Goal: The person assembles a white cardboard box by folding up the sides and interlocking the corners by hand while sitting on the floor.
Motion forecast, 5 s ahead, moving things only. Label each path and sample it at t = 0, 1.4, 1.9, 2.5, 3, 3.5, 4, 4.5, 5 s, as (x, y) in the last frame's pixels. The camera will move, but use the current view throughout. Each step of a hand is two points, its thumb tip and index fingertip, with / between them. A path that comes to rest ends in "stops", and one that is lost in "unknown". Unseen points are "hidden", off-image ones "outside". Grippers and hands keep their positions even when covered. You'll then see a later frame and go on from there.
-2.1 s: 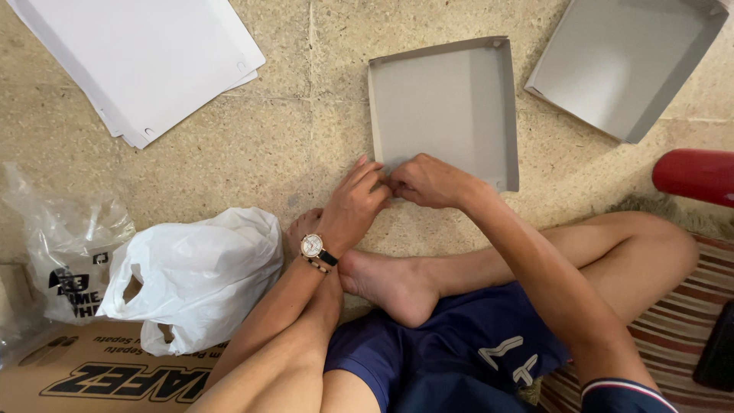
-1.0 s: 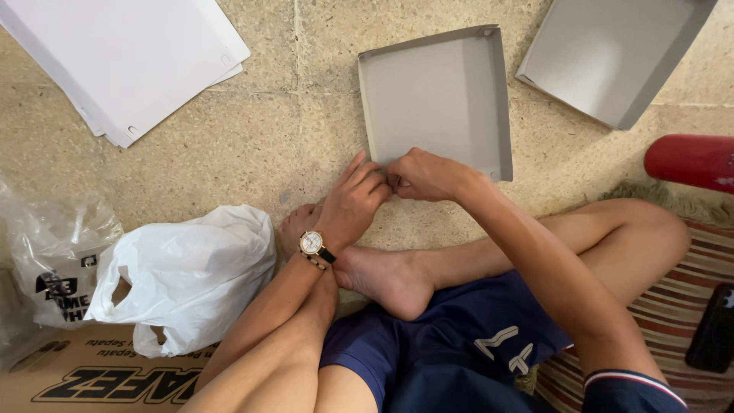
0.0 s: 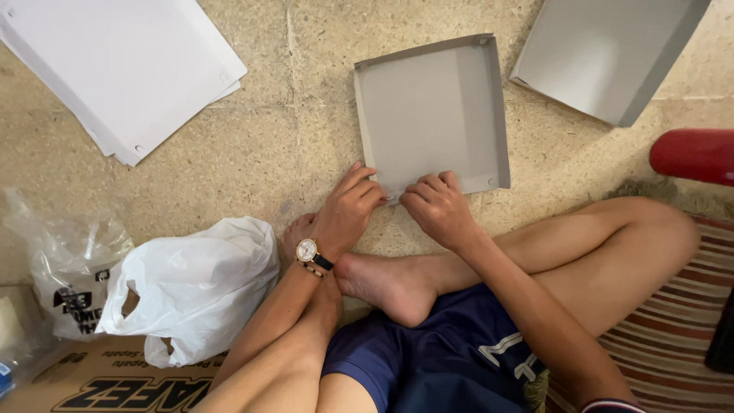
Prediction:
shallow grey-lined cardboard box tray: (432, 119) (440, 121) (437, 124) (438, 125) (438, 124) (435, 122) (394, 93) (419, 124) (404, 155)
left hand: (387, 198)/(381, 198) (387, 198)/(382, 201) (383, 195)/(381, 198) (387, 194)/(379, 195) (386, 198)/(382, 196) (384, 195)/(380, 196) (381, 194)/(376, 190) (427, 185)/(419, 175) (476, 108)/(473, 100)
right hand: (404, 196)/(406, 201) (403, 196)/(402, 204) (399, 194)/(400, 201) (396, 195)/(397, 199) (398, 194)/(398, 199) (400, 193)/(401, 200) (486, 149)/(489, 138) (489, 138)/(505, 142) (476, 135)/(493, 128)

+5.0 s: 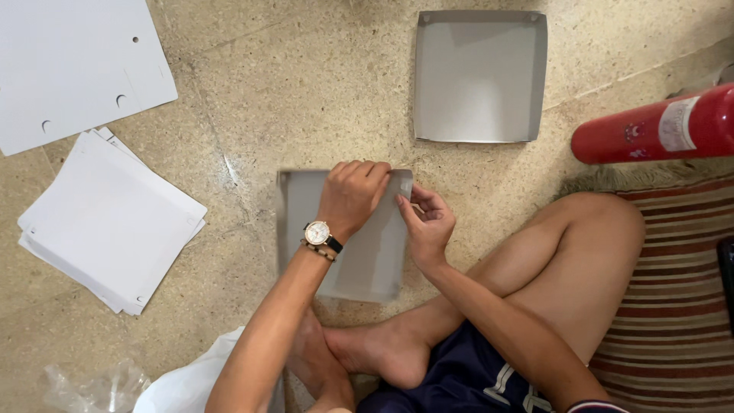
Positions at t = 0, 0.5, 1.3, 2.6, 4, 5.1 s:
shallow grey-lined cardboard box tray: (344, 234) (343, 239) (329, 246) (323, 246) stops
left hand: (389, 176)/(385, 170) (386, 177)/(391, 169) (383, 189)/(393, 185) (376, 190)/(382, 197) (372, 210)/(371, 206) (377, 214)/(375, 209)
right hand: (397, 197)/(411, 186) (395, 200)/(400, 188) (399, 198)/(409, 188) (389, 206)/(390, 200) (384, 212)/(396, 199) (384, 210)/(400, 206)

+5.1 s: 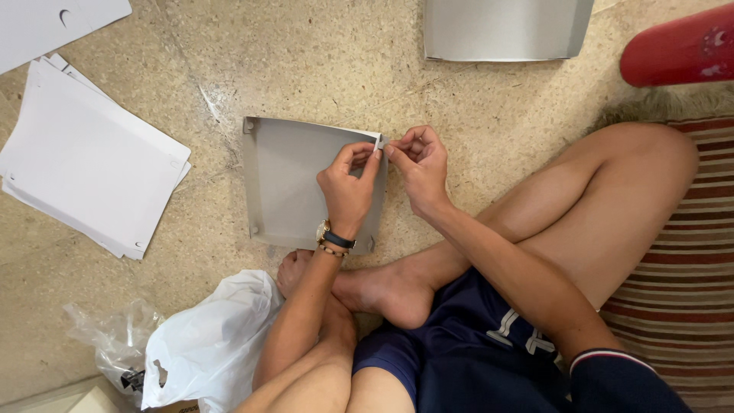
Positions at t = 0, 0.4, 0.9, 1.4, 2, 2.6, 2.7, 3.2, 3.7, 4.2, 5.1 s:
shallow grey-lined cardboard box tray: (313, 187) (316, 187) (316, 187) (316, 186) (295, 164) (295, 121) (300, 114) (296, 122) (291, 126) (325, 121) (324, 131)
left hand: (377, 151)/(375, 146) (377, 149)/(377, 148) (378, 150)/(376, 149) (379, 152)/(376, 149) (385, 159)/(384, 152) (315, 200)/(298, 184) (299, 211)/(282, 190) (284, 210)/(281, 208) (282, 211)/(283, 215) (295, 226)/(300, 226) (308, 214)/(307, 217)
right hand: (386, 147)/(404, 142) (388, 146)/(407, 142) (388, 148)/(405, 145) (387, 149)/(404, 146) (408, 163)/(391, 133) (384, 156)/(393, 164) (382, 155)/(391, 164) (382, 158)/(391, 160) (358, 181)/(358, 178) (326, 208)/(316, 209) (330, 206)/(326, 212)

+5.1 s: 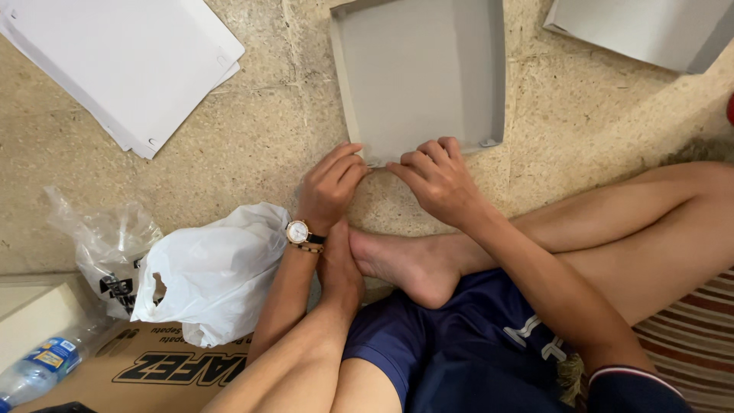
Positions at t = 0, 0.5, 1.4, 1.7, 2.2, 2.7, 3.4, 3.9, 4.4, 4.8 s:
left hand: (369, 164)/(365, 168) (352, 160)/(363, 162) (370, 159)/(373, 152) (370, 158)/(376, 161) (375, 162)/(381, 165) (372, 157)/(378, 153) (376, 162)/(382, 164) (378, 163)/(386, 163) (381, 162)/(389, 162) (388, 166)/(396, 165)
right hand: (403, 161)/(393, 167) (394, 165)/(394, 173) (407, 155)/(401, 167) (412, 156)/(402, 168) (413, 153)/(403, 165) (398, 161)/(400, 169) (402, 167)/(399, 175) (403, 168)/(400, 173) (408, 179)/(409, 170) (409, 169)/(409, 165)

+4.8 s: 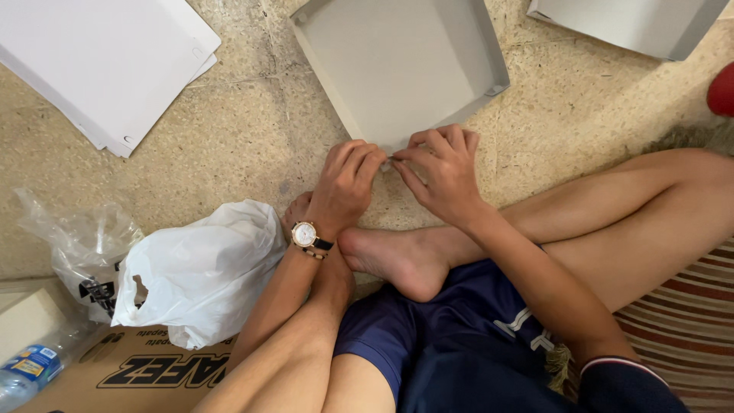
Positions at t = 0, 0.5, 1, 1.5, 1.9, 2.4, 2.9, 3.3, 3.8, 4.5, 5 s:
shallow grey-lined cardboard box tray: (399, 55) (398, 63) (399, 64) (398, 57) (386, 47) (379, 48) (360, 33) (359, 34) (365, 36) (357, 47) (364, 52)
left hand: (375, 159)/(383, 158) (371, 158)/(380, 157) (370, 158)/(379, 153) (369, 154)/(378, 143) (375, 155)/(377, 147) (380, 157)/(381, 146) (381, 151)/(383, 140) (382, 151)/(384, 141) (388, 150)/(395, 140) (396, 154)/(401, 145) (396, 154)/(401, 142)

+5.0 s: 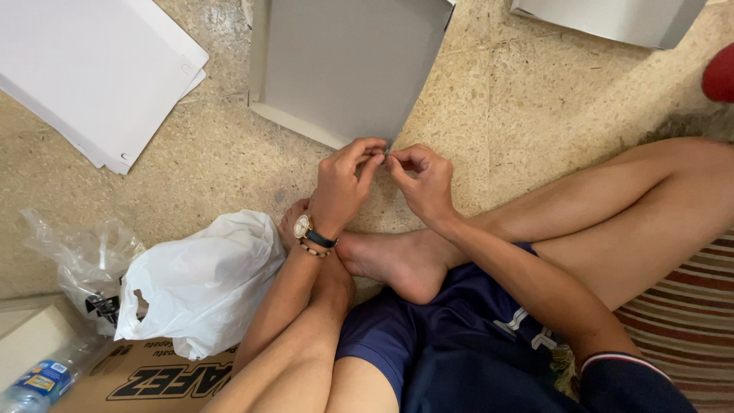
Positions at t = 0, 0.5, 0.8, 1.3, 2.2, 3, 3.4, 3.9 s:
shallow grey-lined cardboard box tray: (344, 55) (352, 67) (356, 66) (360, 67) (361, 68) (349, 73) stops
left hand: (381, 155)/(386, 143) (379, 156)/(377, 154) (377, 156)/(376, 144) (377, 156)/(388, 144) (385, 159)/(386, 150) (393, 154)/(379, 124) (388, 156)/(382, 111) (381, 148)/(380, 120)
right hand: (388, 160)/(389, 155) (387, 160)/(388, 158) (388, 160)/(386, 160) (385, 161)/(385, 164) (389, 168)/(386, 168) (409, 176)/(401, 168) (417, 180)/(401, 171) (415, 156)/(407, 148)

